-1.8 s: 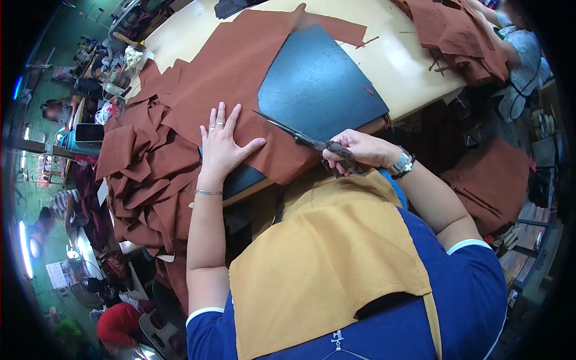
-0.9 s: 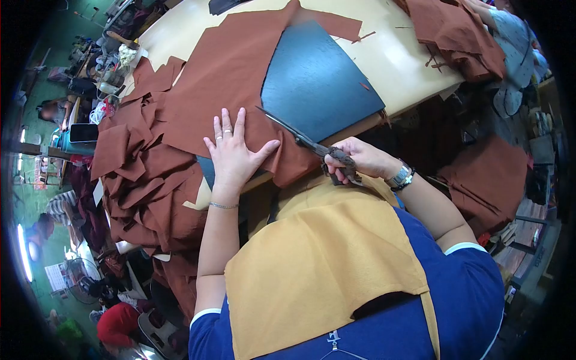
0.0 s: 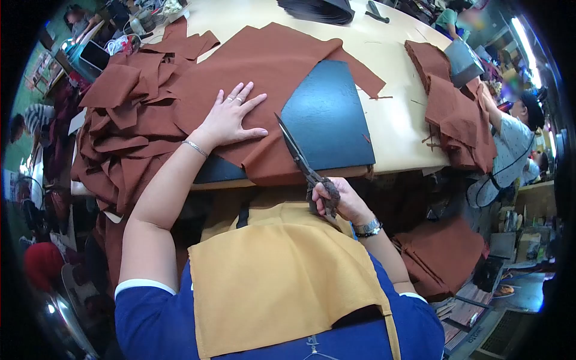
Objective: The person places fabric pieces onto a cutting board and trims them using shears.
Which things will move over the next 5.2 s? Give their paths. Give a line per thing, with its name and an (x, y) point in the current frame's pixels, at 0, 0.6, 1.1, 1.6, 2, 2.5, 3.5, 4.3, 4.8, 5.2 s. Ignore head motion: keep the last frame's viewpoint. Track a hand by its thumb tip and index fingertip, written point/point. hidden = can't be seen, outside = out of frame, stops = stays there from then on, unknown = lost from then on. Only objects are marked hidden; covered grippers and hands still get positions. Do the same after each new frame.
large shears with wrapped handles: (308, 171) (309, 170) (310, 170) (313, 168) (312, 163) (313, 161) (317, 167) (321, 175) stops
rust-brown fabric piece: (239, 83) (233, 97) (233, 102) (234, 105) (234, 108) (235, 111) hidden hidden (241, 117) (241, 118)
left hand: (263, 135)/(263, 96) (271, 139)/(260, 100) (280, 144)/(262, 108) (274, 136)/(268, 98) unknown
right hand: (316, 184)/(316, 198) (318, 185)/(316, 198) (319, 185)/(316, 198) (323, 181)/(318, 195) (322, 177)/(319, 192) (323, 177)/(319, 191) (325, 180)/(321, 193) (330, 195)/(329, 205) (327, 194)/(326, 204) (323, 192)/(322, 201)

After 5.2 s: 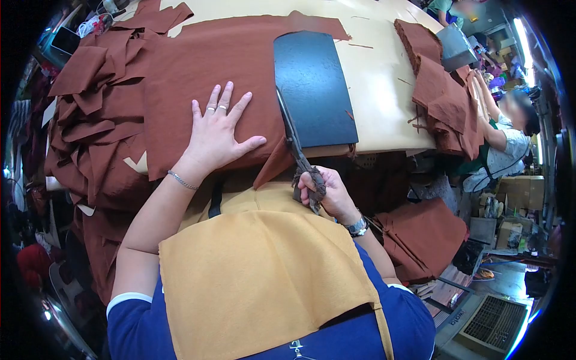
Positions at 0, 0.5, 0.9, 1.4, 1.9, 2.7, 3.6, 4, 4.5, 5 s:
large shears with wrapped handles: (299, 154) (298, 151) (298, 144) (299, 143) (301, 145) (302, 145) (301, 144) (301, 145) (299, 140) (299, 139)
rust-brown fabric piece: (212, 94) (211, 96) hidden hidden hidden (222, 95) (229, 103) (231, 110) hidden hidden
right hand: (303, 176)/(301, 185) (301, 168)/(300, 181) (304, 159)/(301, 175) (306, 159)/(301, 176) (304, 160)/(300, 175) (305, 159)/(303, 175) (304, 156)/(303, 173) (304, 157)/(304, 173) (303, 152)/(303, 170) (304, 152)/(302, 169)

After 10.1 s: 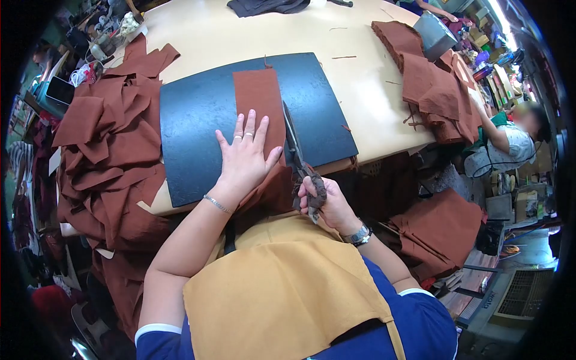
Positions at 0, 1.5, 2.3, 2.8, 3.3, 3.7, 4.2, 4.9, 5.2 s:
large shears with wrapped handles: (299, 160) (315, 154) (316, 155) (361, 138) (400, 118) stops
rust-brown fabric piece: hidden (272, 166) (75, 157) (97, 139) (80, 160) stops
right hand: (306, 180)/(302, 192) (326, 165)/(314, 177) (324, 169)/(313, 181) (362, 157)/(356, 163) (362, 113)/(372, 104) (358, 165)/(364, 152) (342, 65)/(347, 57) (424, 221)/(428, 218) (465, 235)/(465, 234)

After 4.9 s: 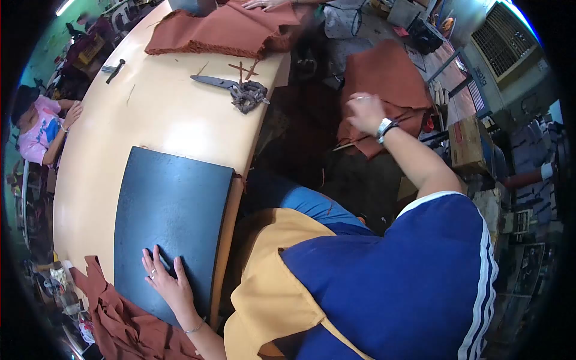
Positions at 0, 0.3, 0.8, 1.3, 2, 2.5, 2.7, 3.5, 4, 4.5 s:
rust-brown fabric piece: (387, 85) (379, 81) (129, 114) (116, 265) (123, 267) (130, 238) (139, 238) (115, 211) (126, 287) (118, 269)
left hand: (175, 259)/(155, 248) (176, 261)/(155, 250) outside unknown
right hand: (354, 116)/(354, 110) (401, 77)/(399, 75) (175, 176)/(158, 174) (206, 247)/(192, 257) (210, 220)/(201, 224) (241, 219)/(227, 218) (228, 207)/(194, 195) (48, 111)/(38, 108) (158, 153)/(146, 142) (240, 100)/(234, 90)

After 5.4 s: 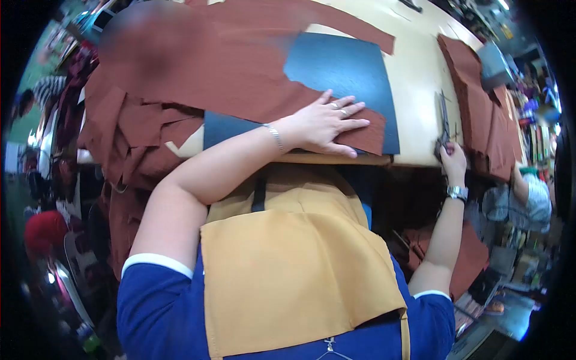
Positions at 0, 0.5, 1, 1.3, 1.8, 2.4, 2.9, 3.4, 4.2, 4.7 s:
large shears with wrapped handles: (445, 129) (432, 156) (374, 169) (373, 164) (380, 173) (381, 170) (385, 173) (386, 171) (388, 175) (391, 171)
rust-brown fabric piece: (229, 63) (237, 58) (230, 67) (231, 70) (239, 69) (241, 74) (248, 63) (255, 59) (261, 61) (260, 57)
left hand: (351, 156)/(365, 121) (348, 105)/(359, 94) (348, 144)/(356, 101) (349, 150)/(359, 108) (349, 146)/(362, 105) (229, 75)/(223, 51) (353, 149)/(363, 115) (354, 154)/(362, 116) (353, 155)/(362, 118) (354, 161)/(364, 121)
right hand: (441, 146)/(447, 146) (443, 180)/(429, 178) (397, 199)/(372, 202) (396, 198)/(367, 205) (391, 197)/(371, 204) (395, 196)/(373, 202) (393, 201)/(373, 206) (381, 198)/(374, 206) (383, 202)/(376, 209) (381, 193)/(375, 203)

